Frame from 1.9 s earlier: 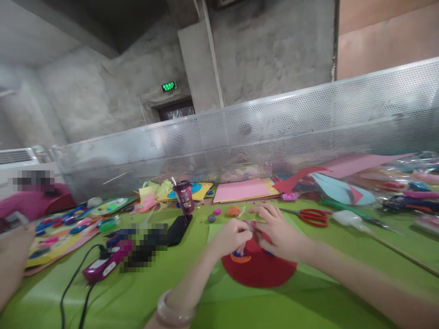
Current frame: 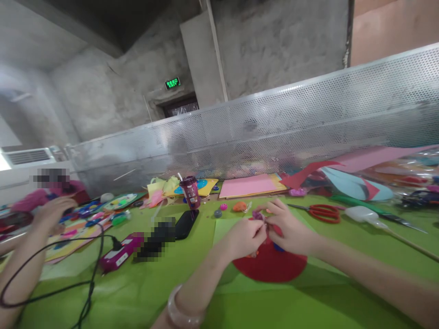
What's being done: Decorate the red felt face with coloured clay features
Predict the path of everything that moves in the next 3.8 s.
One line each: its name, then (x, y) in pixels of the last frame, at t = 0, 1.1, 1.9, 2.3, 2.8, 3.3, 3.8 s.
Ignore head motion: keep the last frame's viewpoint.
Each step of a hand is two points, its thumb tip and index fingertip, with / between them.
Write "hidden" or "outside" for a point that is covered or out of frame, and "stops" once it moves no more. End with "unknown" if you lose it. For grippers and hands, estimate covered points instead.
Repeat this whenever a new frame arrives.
left hand: (263, 228)/(258, 240) (262, 228)/(261, 240) (263, 222)/(259, 236) (264, 223)/(259, 235) (260, 222)/(260, 234) (264, 225)/(265, 234) (260, 230)/(265, 240)
right hand: (271, 228)/(268, 235) (270, 223)/(270, 234) (270, 219)/(269, 227) (271, 225)/(269, 229) (271, 225)/(270, 232) (270, 225)/(262, 222) (271, 231)/(269, 229)

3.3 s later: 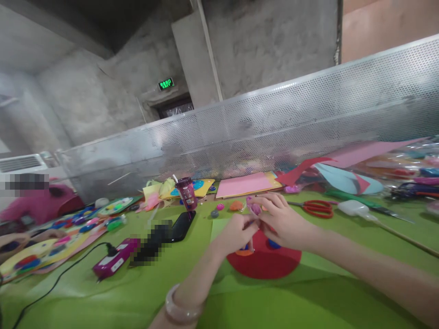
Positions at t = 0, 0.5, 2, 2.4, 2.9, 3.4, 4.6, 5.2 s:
purple clay in clear plastic bag: (254, 209) (251, 212) (253, 210) (250, 214) (252, 214) (249, 212) (251, 221) (250, 220)
left hand: (259, 223)/(260, 232) (255, 228)/(260, 238) (256, 223)/(254, 236) (257, 230)/(252, 239) (260, 226)/(254, 243) (259, 221)/(252, 240) (263, 229)/(251, 191) (253, 223)/(254, 195)
right hand: (265, 222)/(257, 220) (265, 228)/(264, 226) (263, 227)/(263, 226) (265, 228)/(267, 229) (267, 231)/(266, 235) (266, 225)/(270, 234) (265, 218)/(274, 228) (260, 218)/(259, 219)

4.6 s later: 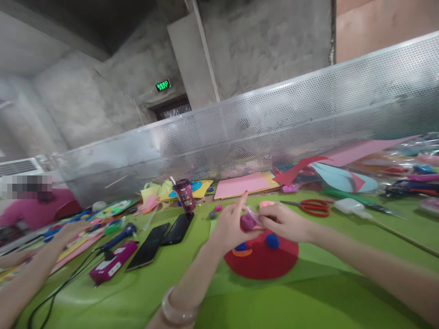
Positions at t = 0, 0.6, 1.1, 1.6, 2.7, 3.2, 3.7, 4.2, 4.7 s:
left hand: (261, 230)/(248, 191) (251, 223)/(251, 195) (254, 225)/(247, 193) (251, 227)/(244, 192) (252, 224)/(242, 192) (255, 220)/(239, 191) (252, 221)/(239, 192) stops
right hand: (262, 219)/(271, 228) (257, 218)/(256, 219) (260, 218)/(253, 219) (257, 220)/(254, 223) (258, 217)/(252, 221) (263, 202)/(258, 207) (260, 212)/(254, 213) (258, 220)/(253, 220) (257, 217)/(255, 215)

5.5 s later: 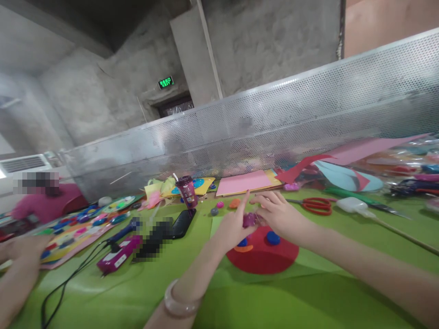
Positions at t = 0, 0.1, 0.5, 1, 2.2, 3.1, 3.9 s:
small piece of purple clay: hidden hidden (268, 188) (260, 197) hidden hidden hidden
left hand: (257, 224)/(246, 191) (258, 222)/(243, 189) (258, 221)/(241, 189) (255, 222)/(239, 189) (257, 226)/(251, 196) (259, 230)/(255, 199) (267, 231)/(260, 214)
right hand: (260, 214)/(257, 215) (261, 211)/(257, 213) (270, 190)/(264, 193) (262, 191)/(256, 200) (258, 218)/(254, 217) (260, 219)/(257, 223) (267, 219)/(262, 225)

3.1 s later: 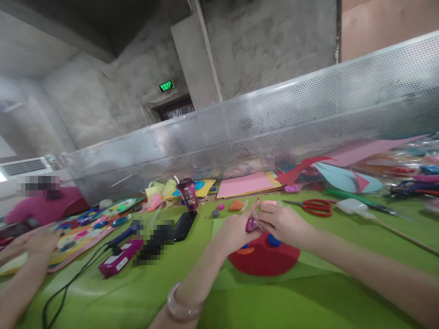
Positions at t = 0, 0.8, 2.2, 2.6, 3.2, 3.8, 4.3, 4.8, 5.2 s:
purple clay in clear plastic bag: (252, 223) (252, 225) (249, 230) (243, 244) (241, 238) (238, 232) stops
left hand: (260, 231)/(255, 201) (268, 233)/(261, 216) (260, 241)/(266, 230) (259, 240)/(262, 242) unknown
right hand: (261, 220)/(258, 224) (267, 221)/(262, 227) (265, 224)/(257, 226) (261, 231)/(249, 226) unknown

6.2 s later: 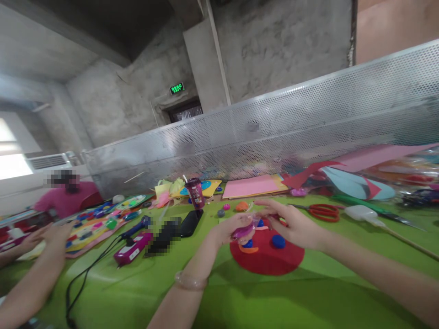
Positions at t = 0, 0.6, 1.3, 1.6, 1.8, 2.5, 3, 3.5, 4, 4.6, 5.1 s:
purple clay in clear plastic bag: (244, 230) (245, 228) (251, 215) (252, 216) (249, 214) (254, 219) (256, 220) (259, 226) (258, 225) (258, 223) (255, 222)
left hand: (253, 219)/(260, 227) (259, 218)/(262, 221) (264, 221)/(257, 207) unknown
right hand: (270, 218)/(253, 203) (273, 225)/(252, 205) (263, 207)/(267, 214) (262, 214)/(268, 224) (263, 214)/(272, 224) (263, 218)/(271, 226) (264, 217)/(271, 225) (265, 218)/(273, 226) (264, 216)/(267, 223) (264, 212)/(266, 218) (263, 213)/(265, 219)

